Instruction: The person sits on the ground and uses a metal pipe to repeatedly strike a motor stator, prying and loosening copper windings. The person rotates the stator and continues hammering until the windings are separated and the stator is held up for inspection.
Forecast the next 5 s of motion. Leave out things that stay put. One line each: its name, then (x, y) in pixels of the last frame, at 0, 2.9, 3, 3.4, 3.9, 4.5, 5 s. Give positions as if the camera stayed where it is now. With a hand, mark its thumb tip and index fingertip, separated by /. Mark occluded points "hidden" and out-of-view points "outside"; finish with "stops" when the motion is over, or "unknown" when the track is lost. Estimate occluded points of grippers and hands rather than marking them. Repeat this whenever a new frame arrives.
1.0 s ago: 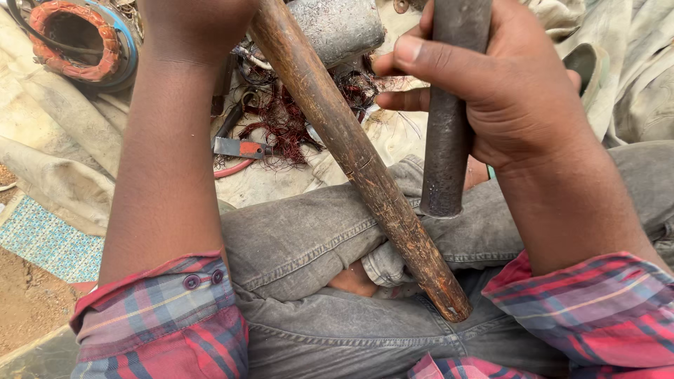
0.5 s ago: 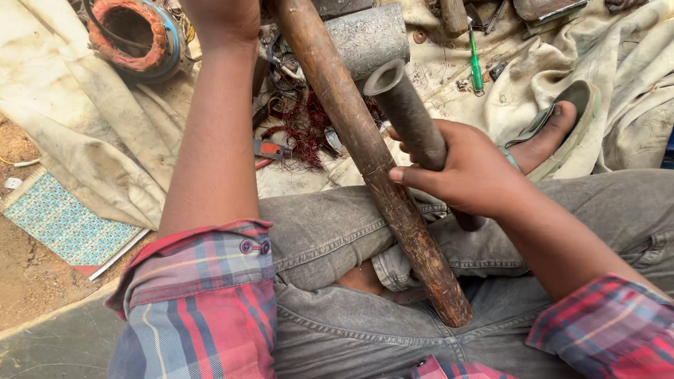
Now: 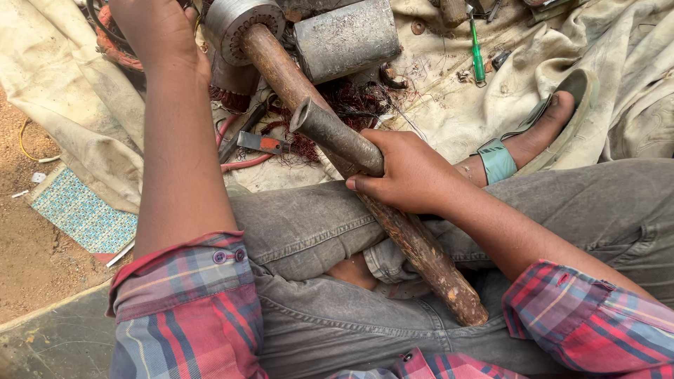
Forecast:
dark metal pipe: (360, 151) (433, 90) (433, 90) (433, 90) (479, 57) (497, 81) (454, 57)
thick brown wooden pole: (356, 174) outside outside outside stops
slotted steel motor stator: (242, 26) outside outside (252, 1) outside (348, 34) (335, 15)
right hand: (352, 185)/(354, 154) outside outside (429, 74)/(453, 20) (460, 54)/(468, 50) (491, 8)/(485, 4) (444, 98)/outside

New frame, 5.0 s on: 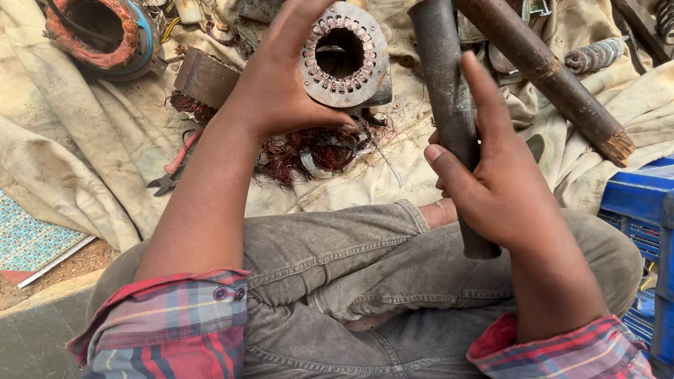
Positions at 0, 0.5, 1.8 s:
dark metal pipe: (456, 126) (468, 138) (458, 141)
slotted steel motor stator: (341, 56) (345, 84) (354, 82)
left hand: (356, 122)/outside (375, 124)/(312, 61) (383, 115)/(331, 56)
right hand: (433, 152)/(469, 62) (416, 178)/(482, 77) (441, 171)/(496, 106)

